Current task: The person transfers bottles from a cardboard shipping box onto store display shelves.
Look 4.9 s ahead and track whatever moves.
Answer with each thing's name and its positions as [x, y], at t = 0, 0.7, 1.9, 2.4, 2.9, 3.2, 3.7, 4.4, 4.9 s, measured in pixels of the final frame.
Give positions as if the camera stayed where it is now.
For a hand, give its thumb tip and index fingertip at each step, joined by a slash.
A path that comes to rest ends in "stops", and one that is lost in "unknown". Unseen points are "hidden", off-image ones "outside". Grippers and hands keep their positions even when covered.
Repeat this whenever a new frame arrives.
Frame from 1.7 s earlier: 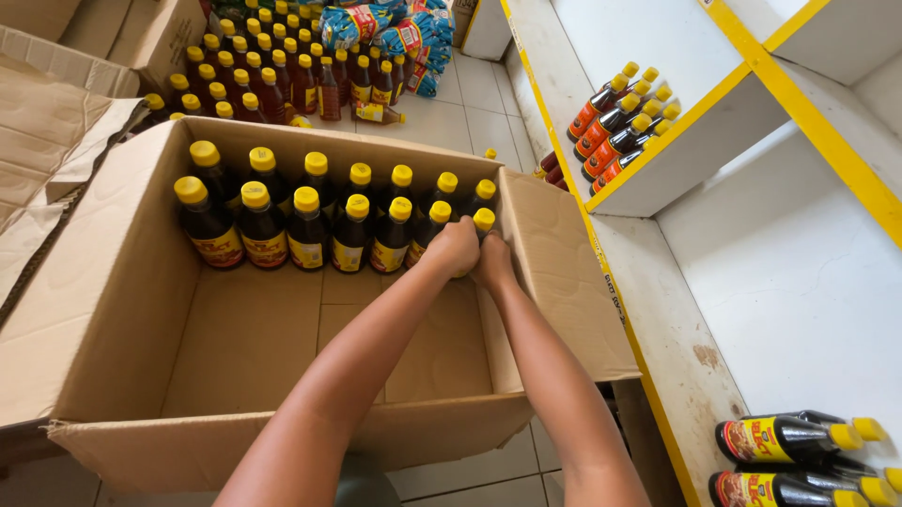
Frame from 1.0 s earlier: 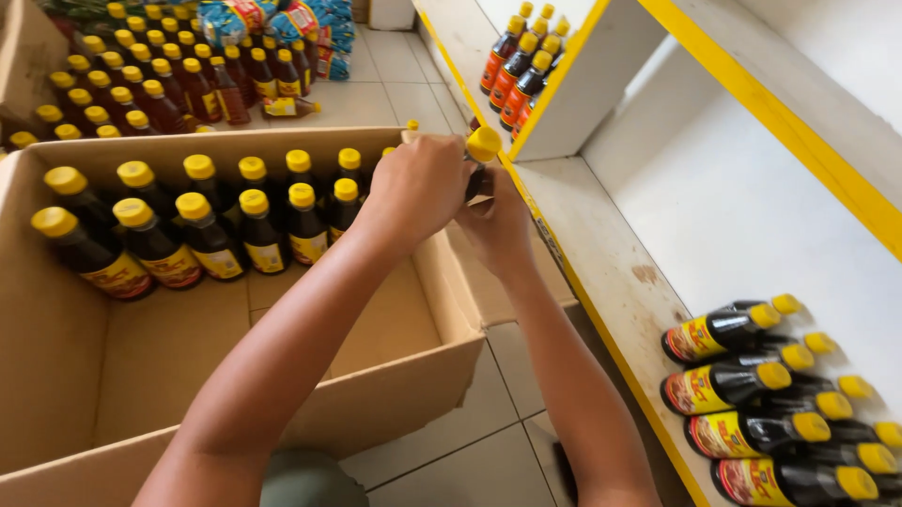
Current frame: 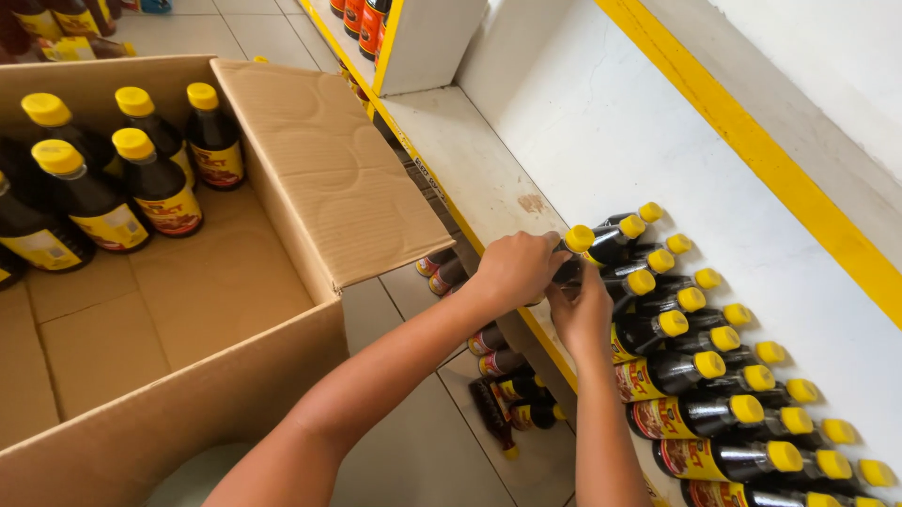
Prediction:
dark sauce bottle with yellow cap: [561, 265] [566, 267] [571, 266] [581, 261] [585, 250] [545, 252] stops
dark sauce bottle with yellow cap: [158, 186] [158, 186] [158, 186] [158, 186] [158, 186] [158, 186] [158, 186] [186, 177] [181, 169]
left hand: [567, 254]/[547, 253] [562, 260]/[560, 246] [544, 288]/[546, 260] [554, 281]/[552, 253] [549, 283]/[546, 266] [537, 247]/[519, 244] [177, 217]/[136, 186] [212, 234]/[127, 167] [217, 222]/[138, 164]
right hand: [548, 284]/[567, 261] [551, 288]/[590, 263] [532, 299]/[583, 279] [511, 317]/[557, 290] [514, 308]/[552, 282] [476, 274]/[512, 245] [205, 212]/[206, 149] [185, 214]/[191, 180] [184, 204]/[193, 179]

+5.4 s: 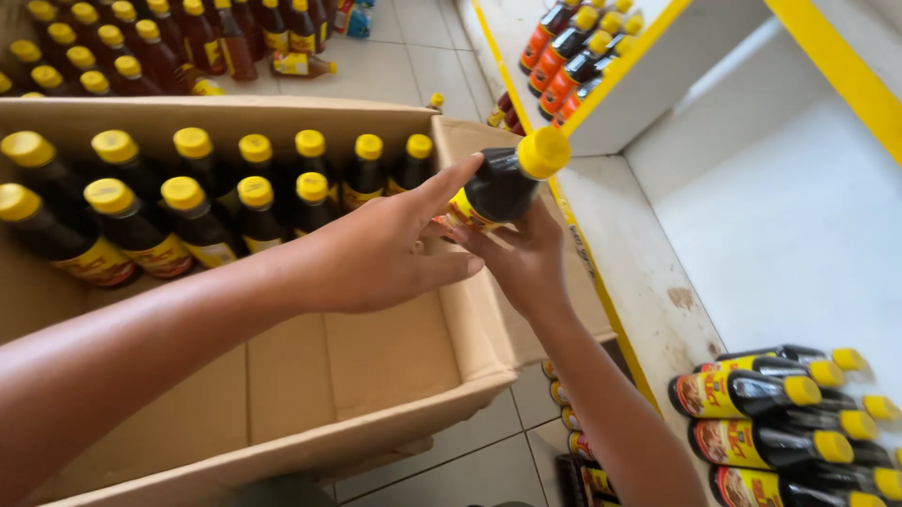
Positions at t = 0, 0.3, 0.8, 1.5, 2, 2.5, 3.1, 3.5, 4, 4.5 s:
dark sauce bottle with yellow cap: [500, 186] [646, 263] [691, 355] [679, 351] [672, 353] [721, 342] [751, 340] [756, 340] [751, 317] [751, 317]
left hand: [480, 270]/[479, 149] [619, 323]/[645, 224] [679, 387]/[675, 316] [657, 358]/[663, 313] [642, 379]/[647, 334] [693, 366]/[696, 334] [727, 360]/[722, 333] [728, 353]/[718, 327] [572, 235]/[563, 217] [329, 255]/[308, 242]
right hand: [460, 230]/[487, 181] [592, 288]/[633, 249] [636, 364]/[677, 354] [633, 366]/[684, 364] [625, 397]/[653, 380] [679, 372]/[687, 357] [711, 359]/[690, 332] [721, 367]/[709, 340] [646, 321]/[661, 300] [341, 242]/[349, 192]

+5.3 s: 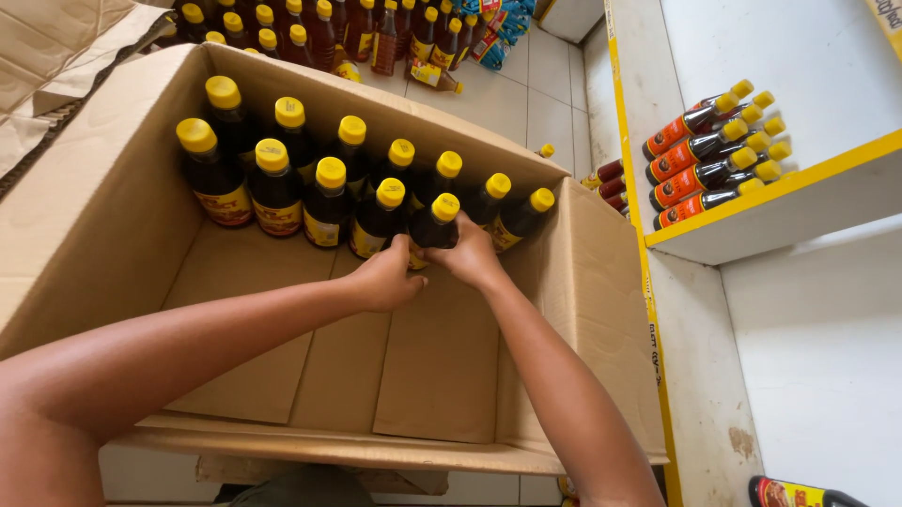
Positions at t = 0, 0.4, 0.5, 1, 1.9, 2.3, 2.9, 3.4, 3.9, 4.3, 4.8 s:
dark sauce bottle with yellow cap: [433, 231] [438, 265] [437, 271] [435, 263] [736, 353] [804, 481] [739, 477] [755, 491] [771, 502] outside outside
left hand: [425, 283]/[408, 249] [422, 290]/[406, 253] [416, 292]/[404, 252] [421, 300]/[418, 258] [689, 394]/[690, 339] [746, 489]/[760, 442] [697, 486]/[707, 459] [706, 491]/[717, 453] [713, 498]/[726, 466] outside/[746, 494] outside/[760, 504]
right hand: [422, 255]/[440, 220] [443, 292]/[440, 249] [447, 300]/[439, 256] [432, 304]/[428, 277] [683, 388]/[709, 367] [757, 493]/[795, 484] [704, 493]/[759, 504] outside outside outside outside

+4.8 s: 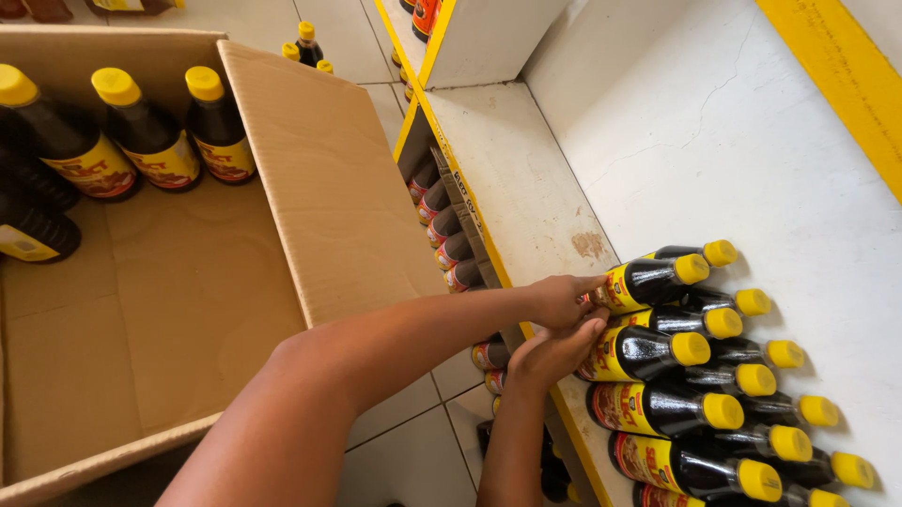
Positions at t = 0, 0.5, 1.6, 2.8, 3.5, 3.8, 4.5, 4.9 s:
dark sauce bottle with yellow cap: [641, 284] [622, 266] stops
dark sauce bottle with yellow cap: [220, 130] [220, 130] [249, 89] [235, 27] [525, 181] [559, 224] [555, 232] [561, 232]
left hand: [591, 313]/[607, 276] [611, 223]/[624, 196] [252, 85]/[238, 69] [247, 29]/[229, 0] [552, 173]/[533, 152] [605, 208]/[591, 190] [595, 224]/[583, 210] [534, 258]/[517, 234]
right hand: [604, 324]/[603, 291] [572, 299]/[580, 272] [253, 136]/[249, 128] [227, 106]/[242, 33] [499, 209]/[557, 166] [547, 228]/[604, 203] [541, 241]/[595, 223] [536, 271]/[556, 265]

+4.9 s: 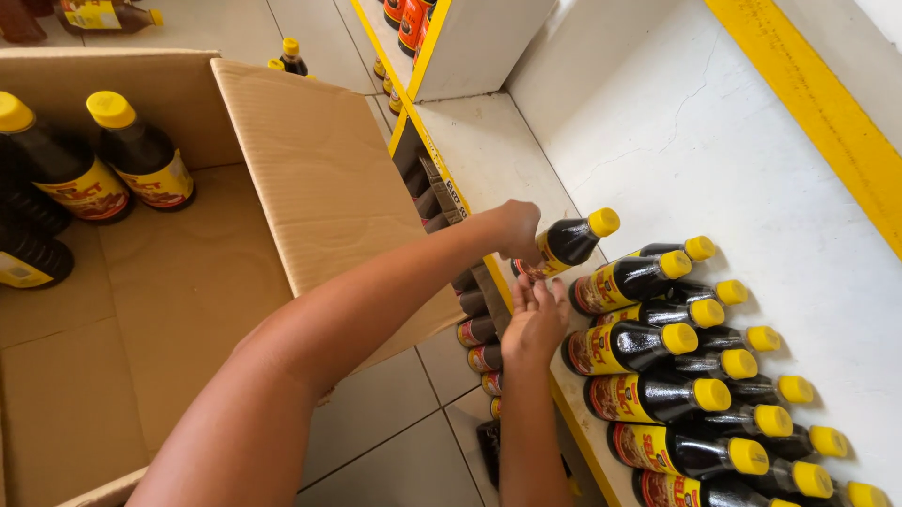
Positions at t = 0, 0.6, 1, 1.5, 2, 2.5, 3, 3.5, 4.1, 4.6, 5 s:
dark sauce bottle with yellow cap: [564, 245] [592, 238] [619, 236] [632, 238] [639, 236] [636, 214] stops
dark sauce bottle with yellow cap: [144, 156] [144, 156] [144, 156] [144, 156] [144, 156] [144, 156] [118, 153] [155, 138] [148, 137] outside [154, 153]
left hand: [539, 272]/[520, 248] [561, 273]/[563, 238] [575, 263]/[588, 231] [597, 264]/[601, 234] [607, 264]/[609, 245] [541, 157]/[537, 127] [184, 163]/[146, 139] [182, 179]/[121, 137] [194, 174]/[155, 148] [162, 124]/[123, 81] [364, 164]/[351, 112]
right hand: [541, 284]/[560, 277] [558, 272]/[577, 269] [581, 266]/[587, 251] [597, 276]/[593, 249] [606, 278]/[602, 247] [550, 236]/[535, 210] [224, 176]/[230, 119] [218, 156]/[229, 131] [220, 155]/[228, 129] [206, 111]/[198, 64] [384, 158]/[406, 121]

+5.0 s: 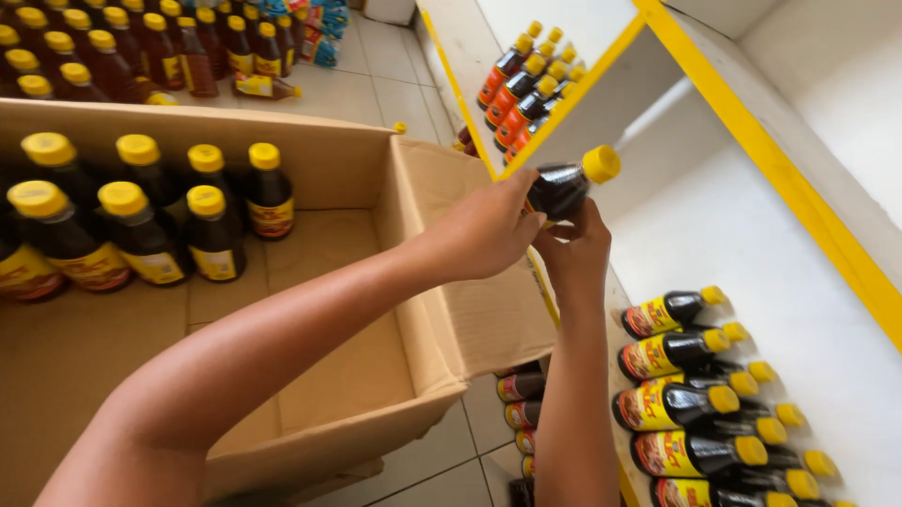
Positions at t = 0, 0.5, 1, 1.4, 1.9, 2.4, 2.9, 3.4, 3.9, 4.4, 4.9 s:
dark sauce bottle with yellow cap: [560, 190] [648, 290] [643, 306] [642, 308] [649, 305] [671, 313] [680, 316] [632, 354] [632, 354] hidden hidden
left hand: [541, 219]/[533, 186] [614, 292]/[609, 273] [615, 305]/[609, 295] [606, 320]/[602, 302] [600, 331]/[598, 308] [606, 341]/[617, 317] [612, 346]/[624, 321] [634, 328]/[632, 301] [497, 203]/[502, 172] [228, 273]/[197, 276] [244, 279]/[221, 235]
right hand: [530, 219]/[549, 199] [598, 301]/[616, 293] [595, 315]/[617, 309] [596, 324]/[628, 321] [597, 350]/[613, 349] [614, 350]/[626, 343] [629, 354]/[628, 335] [627, 332]/[615, 320] [654, 279]/[663, 253] [292, 240]/[299, 206] [225, 267]/[232, 219]

